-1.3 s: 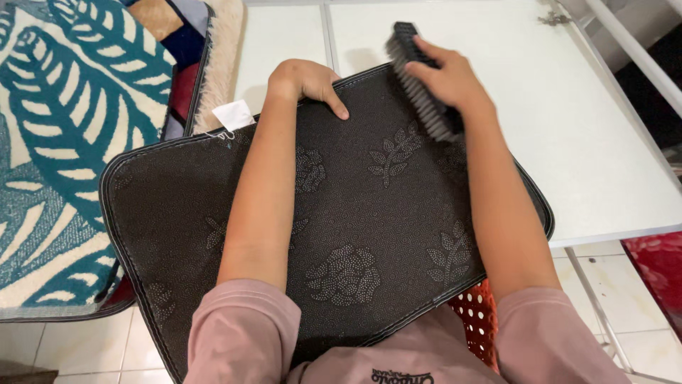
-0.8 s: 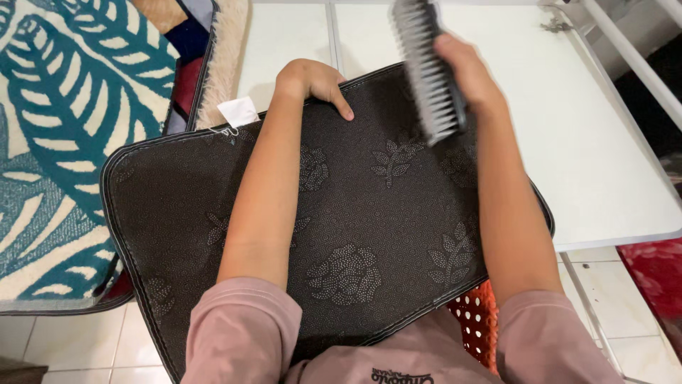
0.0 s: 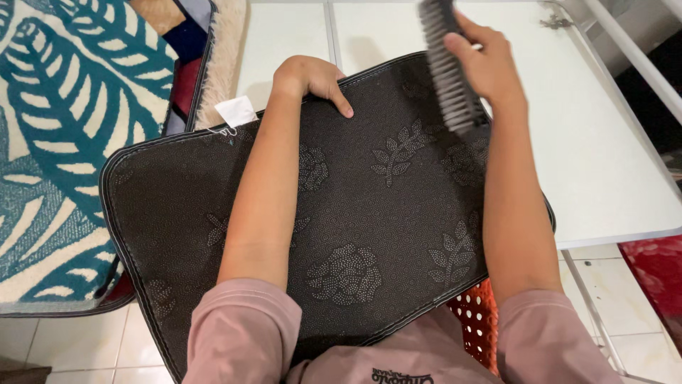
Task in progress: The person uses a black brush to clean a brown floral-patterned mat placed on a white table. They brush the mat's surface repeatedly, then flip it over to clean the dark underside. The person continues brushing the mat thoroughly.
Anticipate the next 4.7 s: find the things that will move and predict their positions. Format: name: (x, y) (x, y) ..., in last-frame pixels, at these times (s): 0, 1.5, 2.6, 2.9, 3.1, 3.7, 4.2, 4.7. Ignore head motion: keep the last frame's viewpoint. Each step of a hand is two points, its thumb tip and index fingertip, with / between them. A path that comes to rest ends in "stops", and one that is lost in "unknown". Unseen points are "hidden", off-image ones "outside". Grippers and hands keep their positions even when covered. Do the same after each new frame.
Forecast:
black brush with gray bristles: (454, 64) (481, 61) (479, 44) (397, 91) (418, 81) (435, 71) (449, 68) (421, 82)
left hand: (348, 118)/(346, 102) (362, 99)/(382, 77) (361, 99)/(381, 78) (361, 99)/(373, 79) stops
right hand: (446, 47)/(450, 20) (467, 42)/(485, 7) (472, 32)/outside (394, 78)/(390, 38) (408, 68)/(412, 32) (432, 50)/(432, 22) (444, 51)/(456, 21) (420, 65)/(416, 34)

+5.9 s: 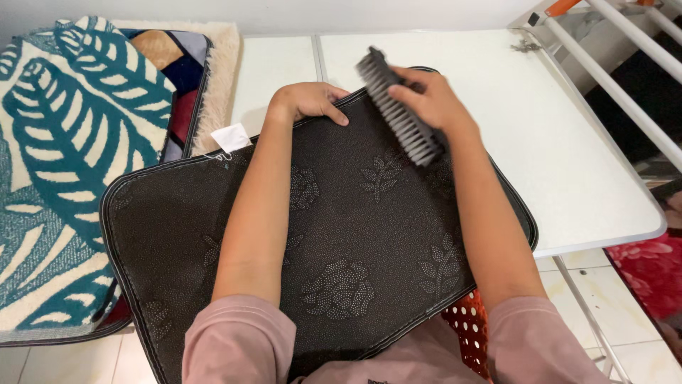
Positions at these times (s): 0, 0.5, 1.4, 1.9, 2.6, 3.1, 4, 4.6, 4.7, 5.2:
black brush with gray bristles: (401, 107) (457, 74) (458, 88) (391, 114) (417, 89) (424, 97) (402, 109) (453, 79) (444, 78) (380, 117)
right hand: (393, 92)/(393, 71) (461, 53)/(465, 38) (457, 65)/(474, 51) (384, 97)/(385, 77) (421, 70)/(411, 55) (419, 76)/(425, 59) (393, 92)/(395, 75) (459, 57)/(454, 50) (449, 57)/(440, 47) (373, 103)/(372, 81)

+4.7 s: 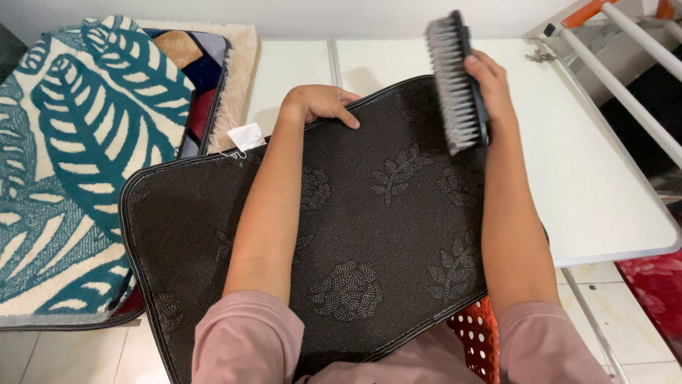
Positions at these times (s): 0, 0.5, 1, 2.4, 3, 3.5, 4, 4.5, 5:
black brush with gray bristles: (458, 83) (393, 120) (439, 103) (453, 98) (433, 88) (429, 106) (474, 79) (410, 113) (471, 94)
right hand: (464, 63)/(455, 53) (387, 106)/(386, 84) (437, 82)/(442, 72) (439, 91)/(454, 63) (435, 79)/(433, 50) (417, 95)/(425, 68) (473, 61)/(483, 40) (397, 102)/(401, 75) (464, 73)/(483, 54)

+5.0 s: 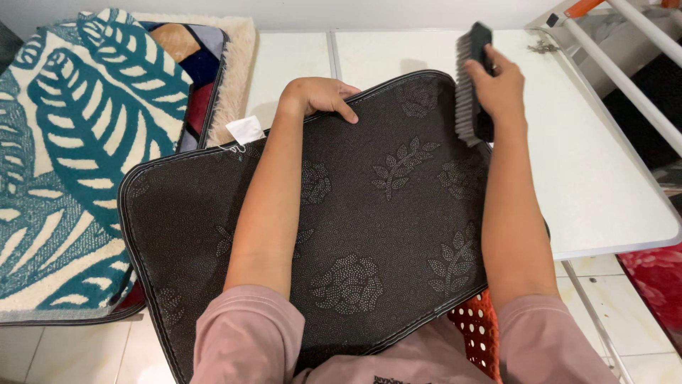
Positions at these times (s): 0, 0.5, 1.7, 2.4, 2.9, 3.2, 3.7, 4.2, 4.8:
black brush with gray bristles: (474, 85) (398, 106) (441, 78) (451, 89) (429, 89) (409, 106) (454, 95) (413, 108) (453, 99)
right hand: (467, 64)/(487, 44) (396, 85)/(393, 66) (438, 65)/(441, 41) (443, 74)/(460, 53) (426, 76)/(426, 54) (399, 97)/(402, 74) (450, 73)/(459, 63) (409, 87)/(407, 71) (446, 78)/(463, 64)

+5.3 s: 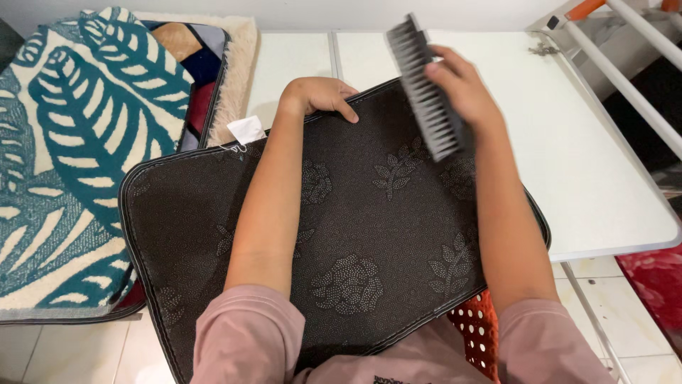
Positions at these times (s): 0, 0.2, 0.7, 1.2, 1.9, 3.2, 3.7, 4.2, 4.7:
black brush with gray bristles: (426, 89) (398, 109) (455, 101) (409, 101) (466, 103) (455, 91) (389, 123) (445, 101) (416, 88)
left hand: (354, 121)/(363, 109) (354, 121)/(363, 113) (354, 122)/(362, 111) (353, 121)/(363, 114) (352, 122)/(359, 111) (345, 127)/(351, 117) (346, 126)/(351, 120) (362, 132)/(347, 115) (389, 118)/(384, 93)
right hand: (428, 69)/(427, 49) (394, 91)/(397, 69) (447, 79)/(460, 64) (408, 83)/(408, 63) (458, 80)/(470, 71) (448, 72)/(458, 55) (380, 103)/(392, 81) (440, 79)/(453, 69) (419, 79)/(421, 42)

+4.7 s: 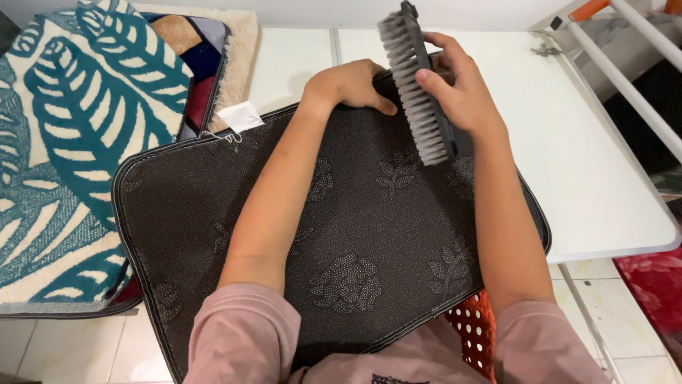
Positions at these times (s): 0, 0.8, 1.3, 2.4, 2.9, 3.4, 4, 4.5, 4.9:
dark floral-patterned mat: (331, 221) (333, 221) (331, 224) (333, 220) (355, 172) (418, 133) (502, 194) (493, 198) (493, 198)
black brush with gray bristles: (419, 85) (455, 84) (435, 102) (468, 115) (480, 44) (447, 74) (415, 103) (396, 118) (397, 118)
left hand: (391, 115)/(385, 90) (384, 121)/(388, 102) (385, 125)/(387, 106) (387, 115)/(388, 97) (370, 33)/(365, 9) (347, 23)/(346, 21) (373, 152)/(345, 163) (368, 77)/(351, 89) (417, 121)/(374, 68)
right hand: (422, 76)/(425, 38) (454, 64)/(471, 43) (433, 85)/(445, 62) (466, 96)/(483, 77) (480, 17)/outside unknown

